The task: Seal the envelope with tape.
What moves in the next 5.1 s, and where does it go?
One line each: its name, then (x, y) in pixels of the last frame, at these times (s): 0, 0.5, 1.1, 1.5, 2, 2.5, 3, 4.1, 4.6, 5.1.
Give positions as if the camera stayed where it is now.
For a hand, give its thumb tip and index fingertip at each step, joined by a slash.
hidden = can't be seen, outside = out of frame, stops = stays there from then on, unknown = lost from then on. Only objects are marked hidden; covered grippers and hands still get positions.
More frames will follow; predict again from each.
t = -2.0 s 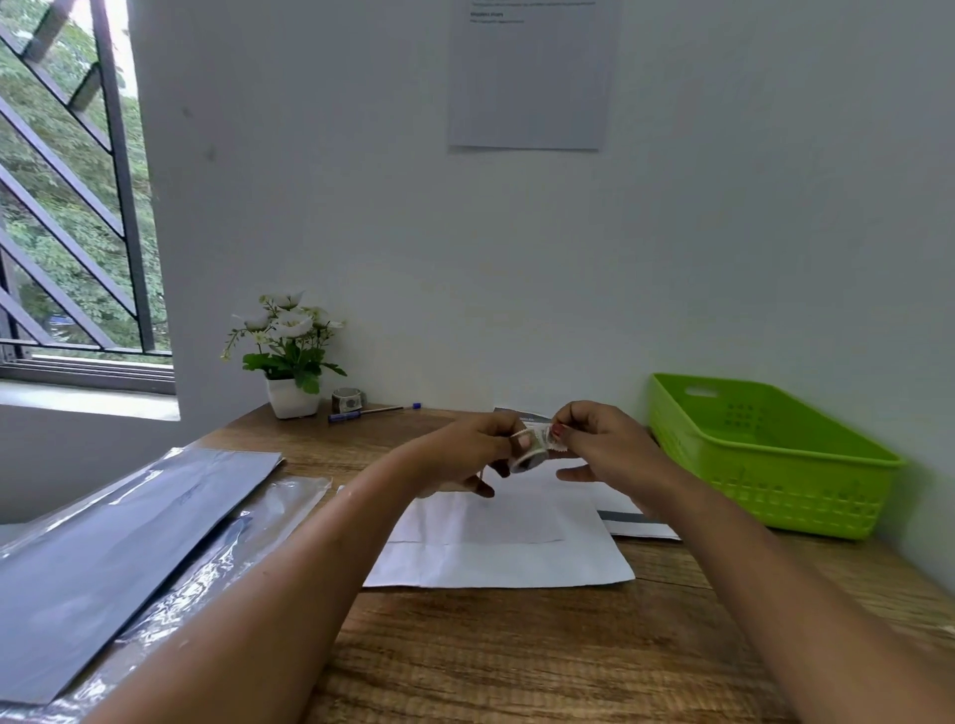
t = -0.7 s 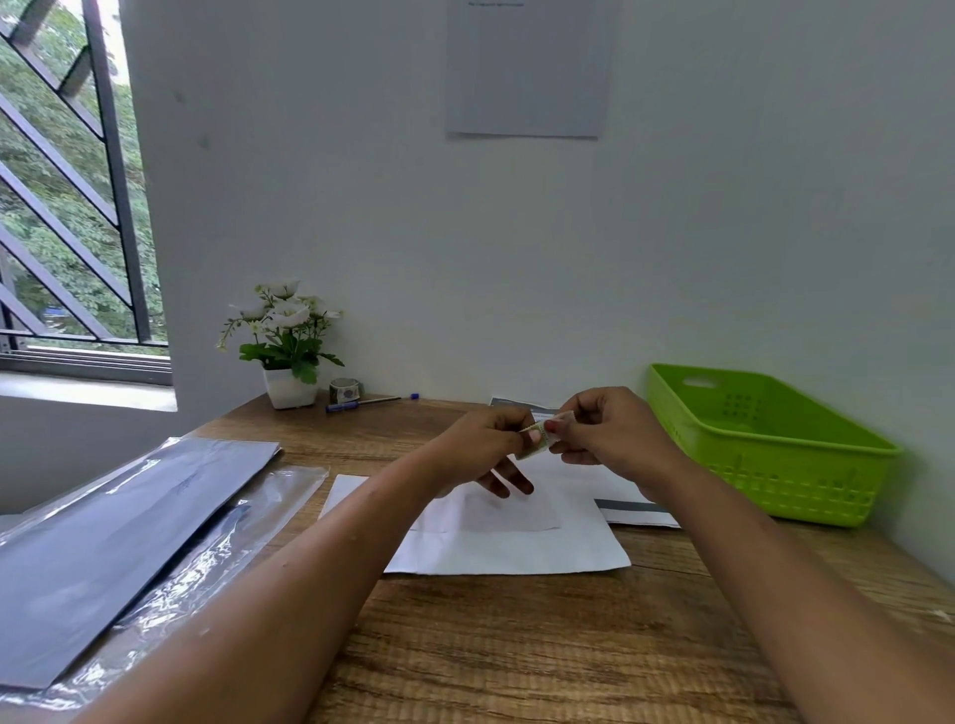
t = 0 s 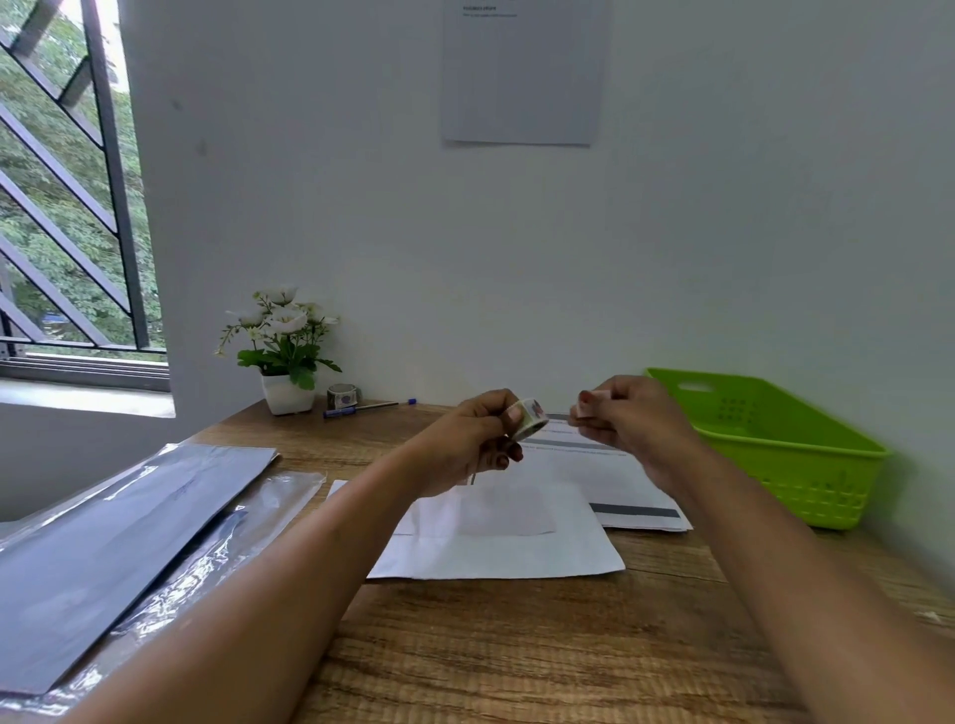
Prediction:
small patterned tape roll: (527, 419) (440, 429) (375, 424) (366, 428) stops
small piece of patterned tape: (579, 411) (562, 409) (558, 417) (545, 413) (545, 417) (545, 463) (566, 479) (555, 446) (554, 425) (552, 456)
left hand: (521, 413)/(523, 423) (441, 427)/(439, 430) (367, 433)/(368, 415) (555, 404)/(562, 430) (548, 418)/(540, 412) (543, 466)/(545, 429) (575, 511)/(576, 415) (545, 459)/(546, 376) (555, 433)/(557, 429) (553, 463)/(559, 453)
right hand: (576, 396)/(583, 405) (569, 410)/(563, 407) (564, 418)/(556, 411) (543, 417)/(539, 410) (550, 420)/(546, 406) (570, 428)/(563, 417) (572, 472)/(565, 466) (566, 441)/(572, 421) (565, 428)/(581, 396) (559, 439)/(558, 416)

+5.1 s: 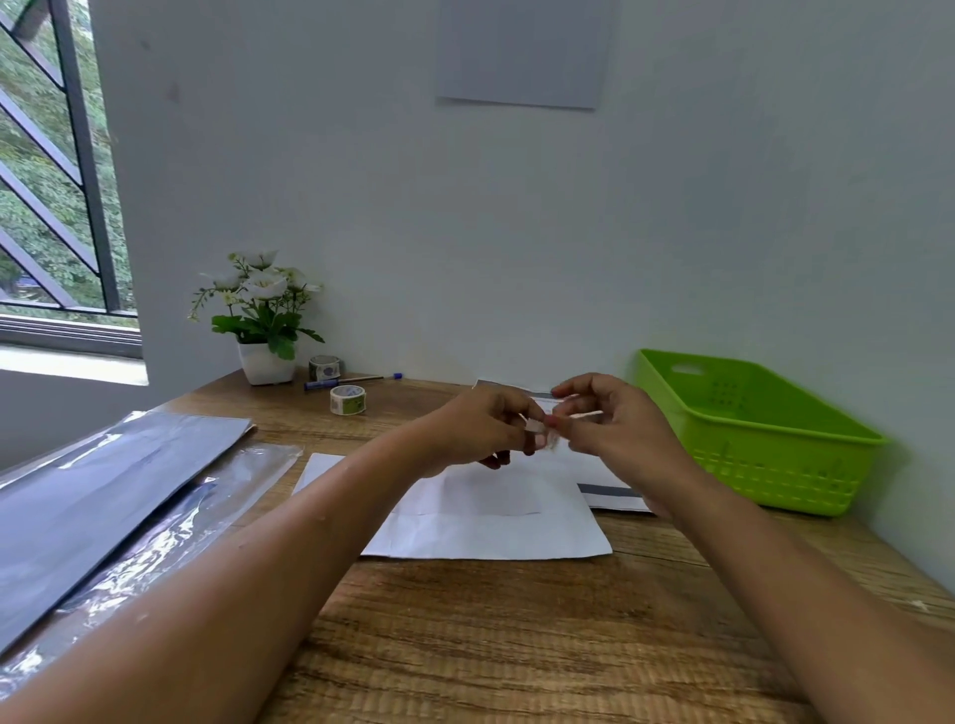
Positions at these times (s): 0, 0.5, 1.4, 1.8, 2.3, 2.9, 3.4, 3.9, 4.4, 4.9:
small piece of patterned tape: (542, 433) (545, 434) (542, 464) (558, 463) (553, 478) (555, 481) (553, 484) (553, 483) (549, 484) (539, 485)
left hand: (542, 441)/(550, 431) (542, 439)/(541, 411) (527, 452)/(544, 448) (541, 484)/(551, 439) (556, 500)/(556, 445) (553, 498)/(551, 464) (553, 498)/(552, 473) (550, 495)/(548, 474) (534, 474)/(549, 474) (535, 490)/(548, 473)
right hand: (550, 416)/(550, 392) (557, 428)/(557, 401) (550, 459)/(552, 440) (564, 455)/(572, 434) (559, 475)/(574, 440) (560, 478)/(576, 441) (558, 481)/(571, 447) (558, 480)/(577, 449) (552, 489)/(575, 453) (532, 488)/(570, 453)

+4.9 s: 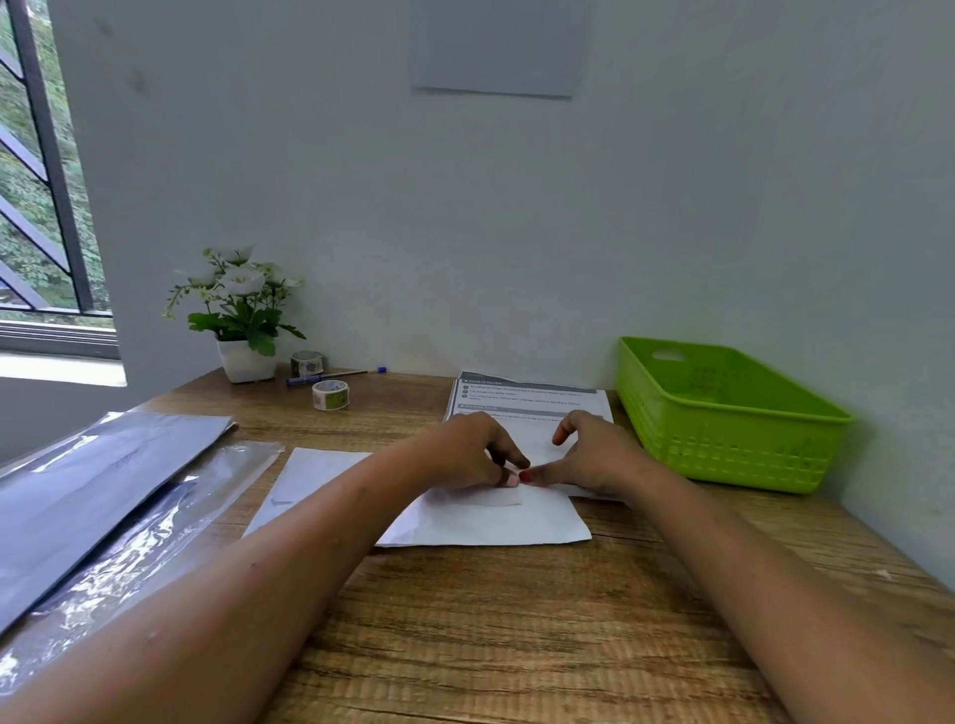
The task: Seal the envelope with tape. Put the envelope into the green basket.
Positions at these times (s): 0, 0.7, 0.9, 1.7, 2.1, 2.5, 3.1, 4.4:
small piece of patterned tape: (522, 473) (534, 472) (538, 472) (524, 462) (456, 299) (432, 305) hidden hidden
white envelope: (436, 499) (436, 499) (434, 494) (409, 533) (426, 424) (466, 391) (725, 354) (704, 400)
left hand: (518, 478)/(530, 461) (518, 482)/(514, 449) (513, 485)/(486, 452) (461, 461)/(455, 474) (423, 330)/(422, 362) (419, 342)/(424, 364) (718, 350)/(690, 337) (497, 388)/(484, 385)
right hand: (515, 477)/(552, 442) (514, 468)/(556, 445) (520, 484)/(553, 443) (562, 417)/(571, 429) (578, 348)/(542, 395) (493, 411)/(487, 436) (771, 393)/(763, 391) (608, 374)/(608, 381)

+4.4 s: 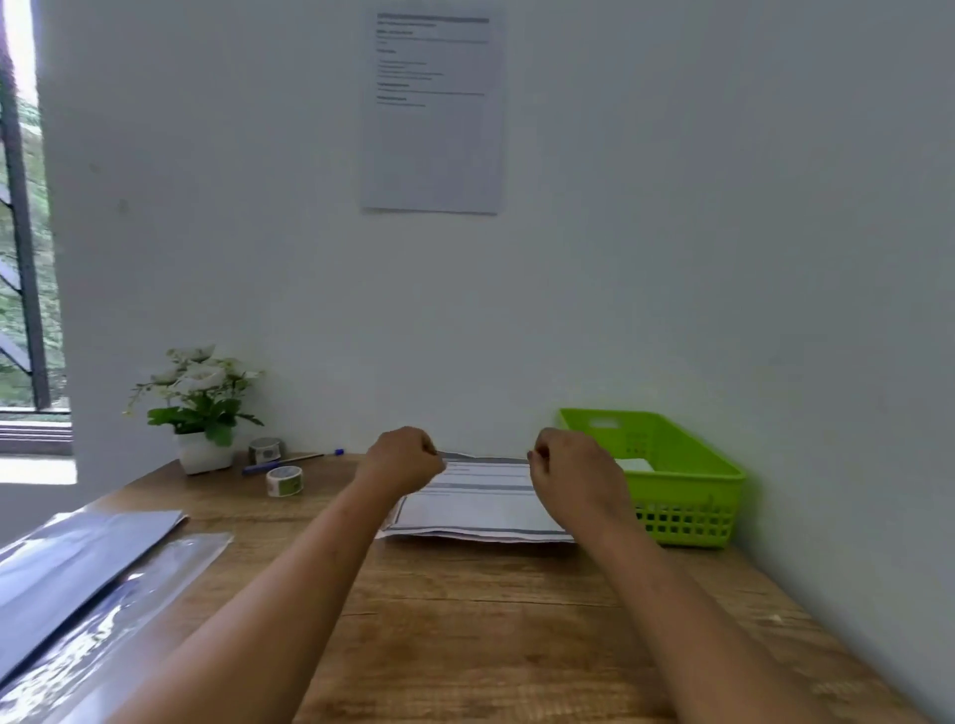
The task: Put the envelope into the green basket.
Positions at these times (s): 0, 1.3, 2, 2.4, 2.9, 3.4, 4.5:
printed paper sheet: (485, 497) (432, 481) (403, 497) (406, 516) (412, 518) (409, 533) (402, 539)
left hand: (441, 466)/(431, 463) (430, 510)/(397, 430) (385, 465)/(386, 431) (401, 447)/(403, 439) (419, 444)/(431, 439) (375, 446)/(389, 438) (371, 476)/(380, 454)
right hand: (533, 448)/(536, 454) (508, 446)/(515, 403) (517, 467)/(527, 367) (479, 451)/(481, 427) (468, 458)/(462, 466) (527, 445)/(523, 449) (521, 481)/(497, 472)

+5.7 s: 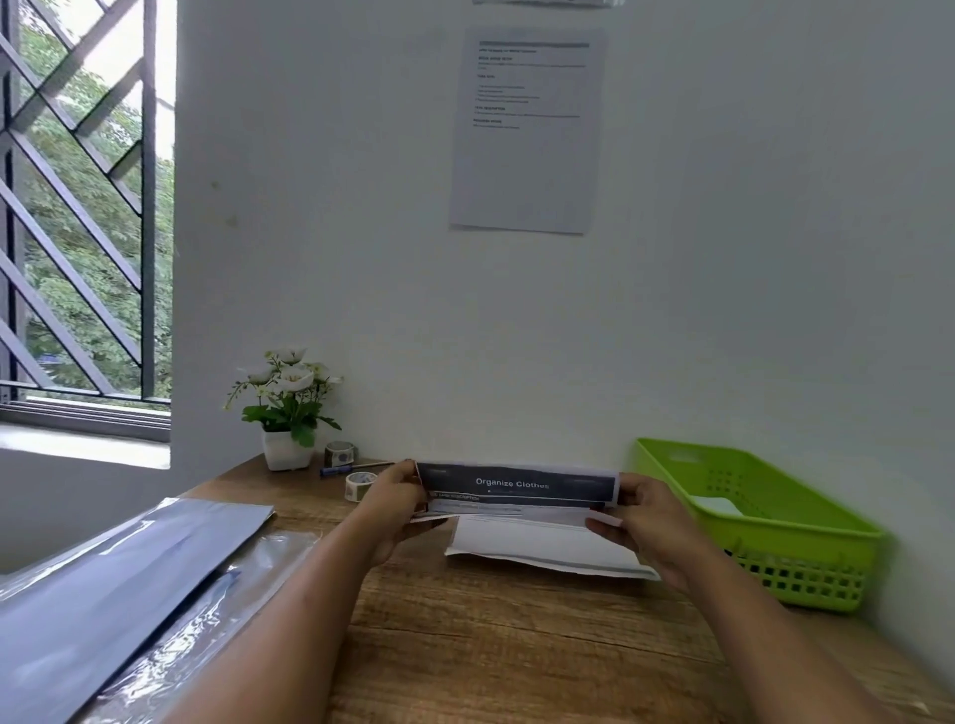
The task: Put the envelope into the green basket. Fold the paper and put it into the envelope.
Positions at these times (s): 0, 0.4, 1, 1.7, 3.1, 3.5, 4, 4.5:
printed paper sheet: (516, 497) (523, 499) (525, 469) (526, 498) (535, 572) (554, 571) stops
white envelope: (119, 594) (119, 594) (119, 594) (119, 594) (119, 594) (119, 594) (151, 573) (233, 532)
left hand: (426, 496)/(445, 477) (444, 472)/(459, 476) (459, 486)/(446, 435) (500, 488)/(510, 490) (460, 516)/(451, 503) (208, 561)/(134, 555) (172, 567)/(133, 525) (222, 484)/(196, 461)
right hand: (594, 513)/(582, 495) (597, 508)/(587, 494) (582, 499)/(604, 443) (563, 505)/(546, 489) (487, 541)/(498, 498) (231, 612)/(248, 551) (120, 647)/(132, 595) (276, 532)/(275, 462)

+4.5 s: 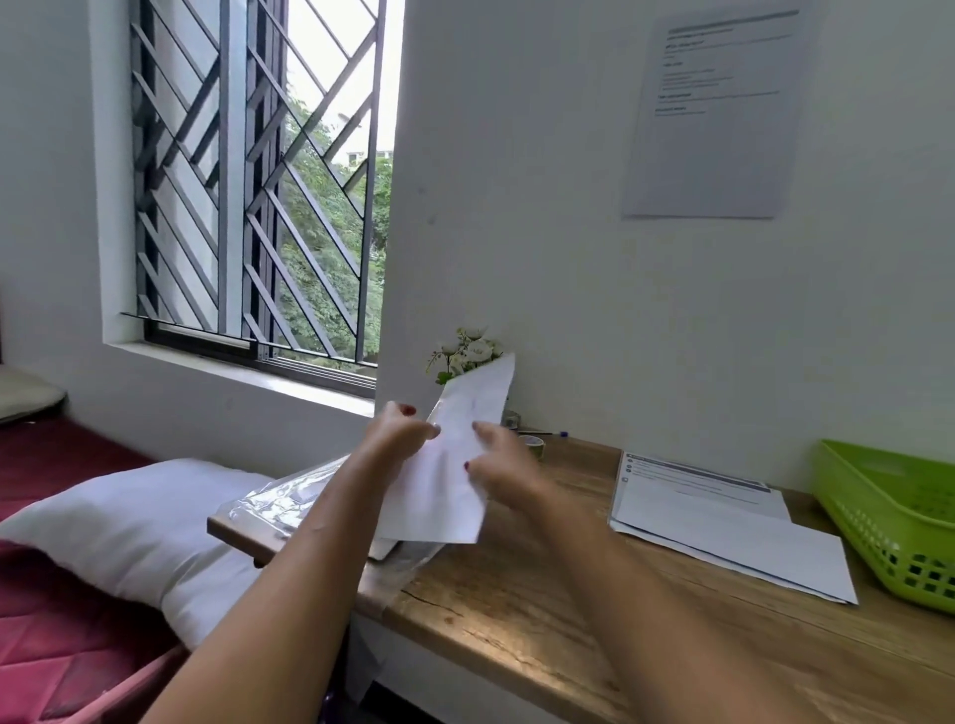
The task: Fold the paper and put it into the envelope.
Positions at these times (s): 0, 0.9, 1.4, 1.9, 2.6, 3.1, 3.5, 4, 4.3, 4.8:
printed paper sheet: (734, 537) (734, 537) (716, 525) (756, 528) (757, 523) (739, 519) (737, 507) (717, 526) (709, 513) (706, 525)
white envelope: (452, 460) (651, 446) (623, 469) (633, 479) (637, 480) (629, 472) (637, 472) (634, 483) (631, 467) (610, 466)
left hand: (441, 425)/(420, 407) (611, 425)/(624, 423) (585, 474)/(597, 458) (609, 515)/(598, 481) (608, 519)/(633, 521) (626, 518)/(641, 511) (631, 510)/(639, 497) (655, 539)/(647, 514) (655, 530)/(656, 491) (656, 530)/(656, 497)
right hand: (487, 463)/(482, 412) (719, 454)/(685, 431) (665, 534)/(711, 492) (746, 495)/(754, 485) (748, 484)/(753, 487) (714, 490)/(720, 487) (745, 481)/(712, 478) (689, 510)/(683, 489) (689, 497)/(678, 465) (706, 509)/(686, 481)

